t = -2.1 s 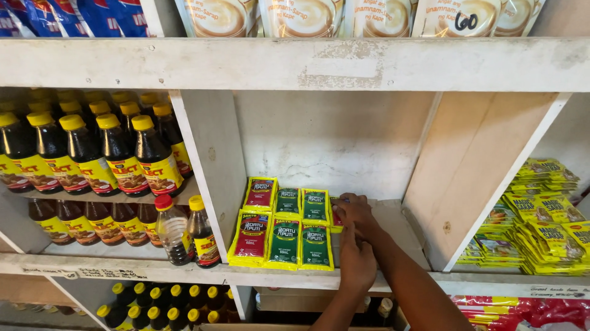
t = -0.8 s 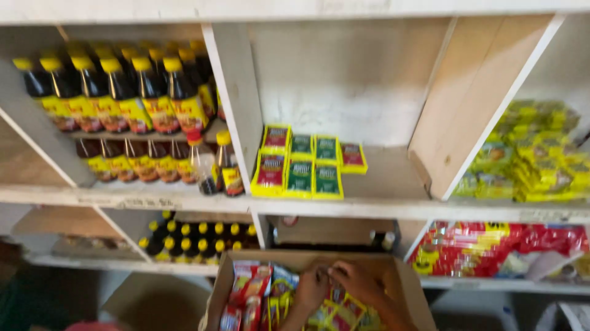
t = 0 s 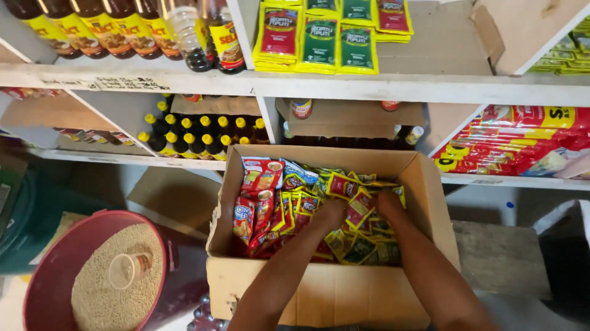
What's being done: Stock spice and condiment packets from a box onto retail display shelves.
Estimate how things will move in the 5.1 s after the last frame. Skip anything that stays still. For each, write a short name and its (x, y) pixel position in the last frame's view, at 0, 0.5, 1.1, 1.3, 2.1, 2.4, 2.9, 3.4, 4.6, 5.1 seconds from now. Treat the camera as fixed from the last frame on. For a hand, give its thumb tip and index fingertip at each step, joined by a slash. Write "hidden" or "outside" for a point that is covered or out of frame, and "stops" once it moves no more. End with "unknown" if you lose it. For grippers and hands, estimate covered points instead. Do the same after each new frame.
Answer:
red and yellow Datu Puti sachets: (359, 208) (360, 212) (365, 201) (366, 201) (355, 193) (357, 192) (359, 193) (362, 186) (418, 8) (392, 7)
left hand: (345, 213)/(346, 207) (348, 209)/(349, 199) (365, 215)/(365, 211) (368, 218)/(369, 214) (343, 175)/(345, 184) (345, 175)/(346, 182) (346, 178)/(348, 189) (353, 189)/(352, 195) (394, 52)/(396, 33) (401, 46)/(393, 28)
right hand: (368, 200)/(374, 193) (358, 191)/(360, 196) (363, 172)/(364, 173) (363, 172)/(365, 175) (360, 170)/(359, 176) (364, 169)/(363, 174) (370, 168)/(367, 175) (376, 166)/(375, 169) outside outside

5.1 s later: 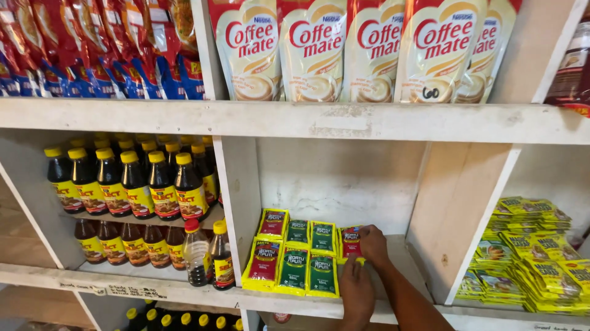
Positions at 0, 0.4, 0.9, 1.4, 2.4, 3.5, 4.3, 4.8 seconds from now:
left hand: (363, 270)/(356, 255) (366, 271)/(358, 253) (367, 272)/(359, 253) (366, 275)/(357, 256) (369, 279)/(358, 258) outside outside outside
right hand: (362, 227)/(363, 231) (358, 229)/(360, 231) (358, 232)/(359, 230) (349, 242)/(346, 233) (345, 244)/(345, 234) (421, 231)/(408, 229) outside outside

